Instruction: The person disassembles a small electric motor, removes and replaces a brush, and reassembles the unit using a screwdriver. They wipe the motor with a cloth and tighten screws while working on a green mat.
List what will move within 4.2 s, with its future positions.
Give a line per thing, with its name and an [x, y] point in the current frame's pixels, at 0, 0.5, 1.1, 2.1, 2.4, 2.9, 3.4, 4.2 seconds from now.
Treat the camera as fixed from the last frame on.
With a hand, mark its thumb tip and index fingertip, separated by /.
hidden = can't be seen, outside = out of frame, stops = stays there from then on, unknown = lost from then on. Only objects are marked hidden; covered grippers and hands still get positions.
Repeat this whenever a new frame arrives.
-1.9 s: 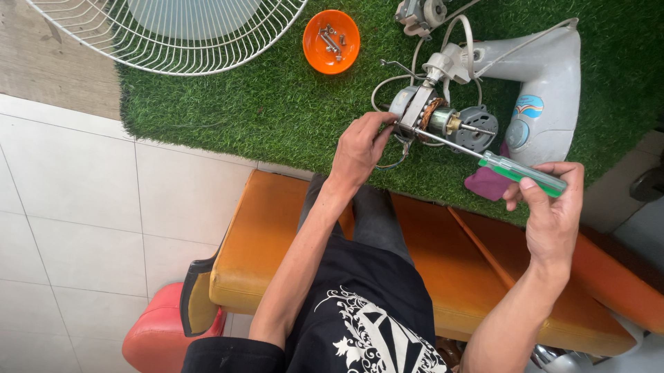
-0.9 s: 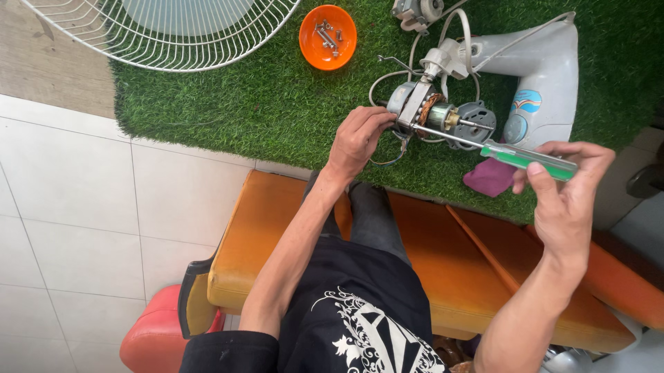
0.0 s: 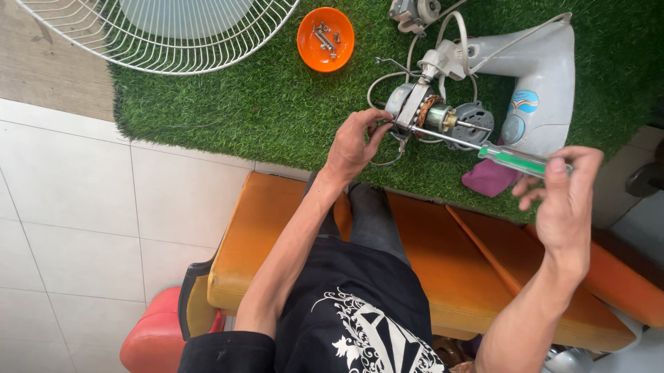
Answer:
right hand: [549, 159]/[542, 166] [536, 174]/[549, 167] [525, 168]/[540, 166] [525, 152]/[553, 159] [527, 168]/[534, 175] [528, 162]/[536, 175] [537, 161]/[535, 176] [526, 161]/[546, 159]

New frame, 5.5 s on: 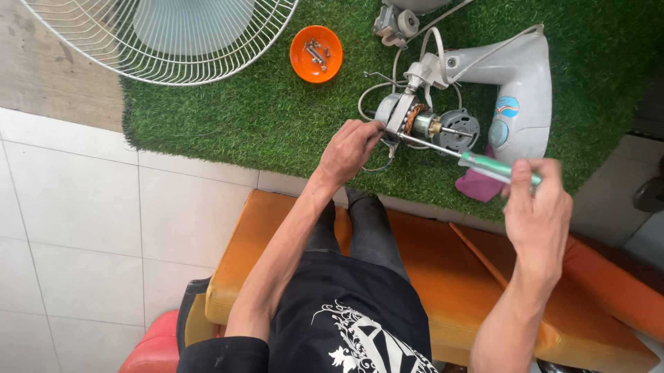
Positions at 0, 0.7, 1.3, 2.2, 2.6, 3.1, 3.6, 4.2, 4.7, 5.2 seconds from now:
right hand: [517, 160]/[526, 163] [497, 166]/[522, 161] [504, 160]/[511, 173] [500, 157]/[512, 169] [511, 158]/[519, 157] [491, 174]/[513, 160] [494, 167]/[513, 165] [490, 172]/[512, 165] [494, 167]/[509, 172] [495, 159]/[504, 166]

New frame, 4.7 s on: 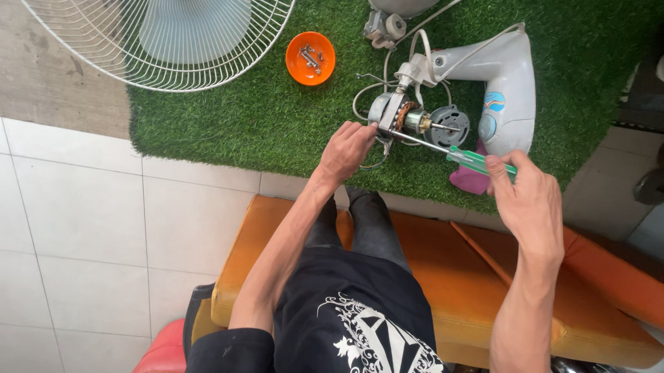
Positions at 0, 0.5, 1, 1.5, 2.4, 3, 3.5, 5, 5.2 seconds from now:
green-handled screwdriver: [458, 155] [459, 152] [456, 150] [456, 152] [454, 152] [453, 151] [456, 151] [379, 115] [380, 122]
electric fan motor: [397, 114] [398, 115] [397, 113] [399, 112] [397, 107] [397, 107] [397, 102] [376, 116] [376, 116]
left hand: [374, 137]/[373, 128] [375, 137]/[373, 131] [375, 134]/[372, 130] [376, 137]/[374, 129] [372, 130]/[370, 114] [369, 131]/[373, 123] [373, 126]/[372, 118] [291, 45]/[282, 31] [293, 41]/[285, 33]
right hand: [486, 162]/[501, 167] [486, 152]/[496, 160] [476, 165]/[496, 153] [482, 155]/[490, 166] [474, 169]/[495, 158] [475, 161]/[491, 159] [483, 160]/[498, 162] [391, 144]/[385, 138] [389, 151]/[385, 144]

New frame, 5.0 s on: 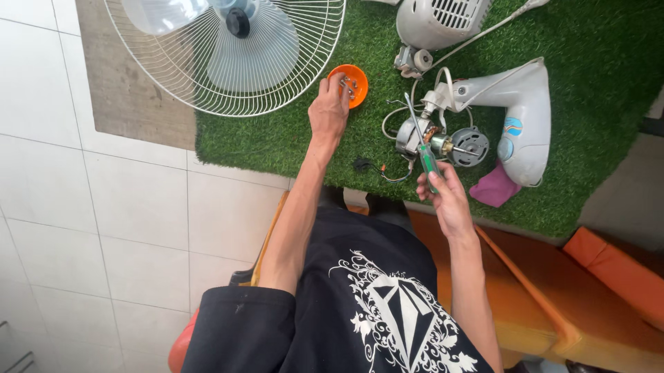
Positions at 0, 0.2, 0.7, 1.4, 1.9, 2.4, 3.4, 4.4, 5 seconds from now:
green-handled screwdriver: [423, 148] [425, 154] [435, 161] [471, 183] [465, 188] [473, 177] [394, 89] [419, 84] [407, 83]
electric fan motor: [419, 138] [419, 138] [419, 138] [419, 138] [419, 138] [415, 150] [396, 128] [407, 126] [401, 121]
gray plastic fan stand: [524, 106] [524, 106] [524, 106] [524, 106] [524, 106] [524, 106] [515, 141] [528, 141] [520, 139]
left hand: [348, 88]/[342, 76] [350, 84]/[344, 77] [344, 87]/[343, 77] [399, 168]/[399, 163] [398, 199]/[403, 199] [406, 189]/[415, 187] [377, 156]/[378, 151] [384, 155]/[383, 156] [399, 159]/[397, 156]
right hand: [433, 174]/[428, 168] [432, 180]/[428, 173] [439, 185]/[435, 178] [447, 195]/[450, 194] [447, 199]/[467, 190] [446, 184]/[451, 184] [389, 104]/[402, 103] [403, 99]/[417, 97] [395, 99]/[405, 92]

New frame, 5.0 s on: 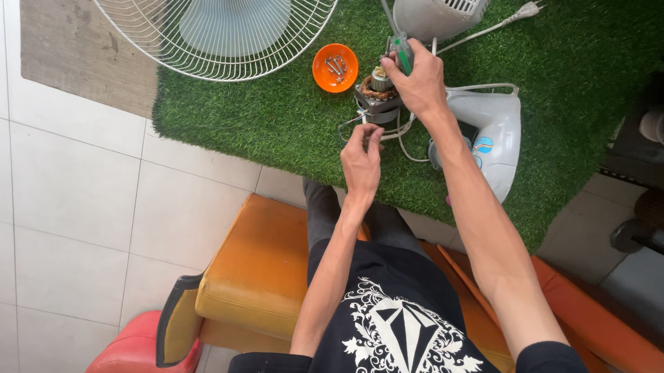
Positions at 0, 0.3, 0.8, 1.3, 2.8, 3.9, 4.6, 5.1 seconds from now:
green-handled screwdriver: [398, 41] [406, 64] [394, 79] [390, 81] [416, 94] [413, 105] [395, 114] [393, 116]
electric fan motor: [378, 95] [376, 83] [383, 82] [387, 87] [396, 104] [401, 114] [405, 114] [407, 111]
gray plastic fan stand: [495, 126] [492, 120] [498, 124] [502, 127] [508, 153] stops
left hand: [379, 129]/[377, 127] [379, 125]/[378, 121] [351, 125]/[350, 121] [367, 120]/[365, 114] [405, 122]/[399, 120] [385, 133]/[383, 139] stops
right hand: [383, 59]/[394, 53] [393, 84]/[401, 67] [390, 111]/[397, 75] [397, 108]/[404, 84] [402, 128]/[409, 88] [400, 139]/[409, 106] [403, 140]/[406, 116] [402, 137]/[392, 111]

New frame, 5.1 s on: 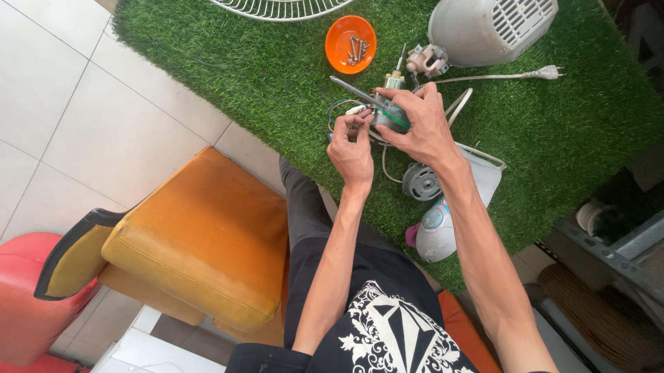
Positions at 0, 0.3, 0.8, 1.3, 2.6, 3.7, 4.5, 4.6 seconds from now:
green-handled screwdriver: [380, 107] [379, 108] [376, 110] [375, 110] [374, 65] [375, 66] [363, 66] [365, 65]
gray plastic fan stand: [475, 186] [475, 186] [475, 186] [475, 186] [455, 193] stops
left hand: [367, 119]/[362, 124] [370, 120]/[364, 126] [366, 122]/[362, 128] [369, 127]/[366, 130] [373, 120]/[369, 136] [371, 124]/[368, 125] stops
right hand: [379, 133]/[381, 101] [379, 134]/[382, 107] [377, 135]/[387, 116] [378, 134]/[390, 120] [376, 96]/[385, 85] [374, 99]/[382, 89] [365, 97]/[384, 81] [367, 96]/[386, 81]

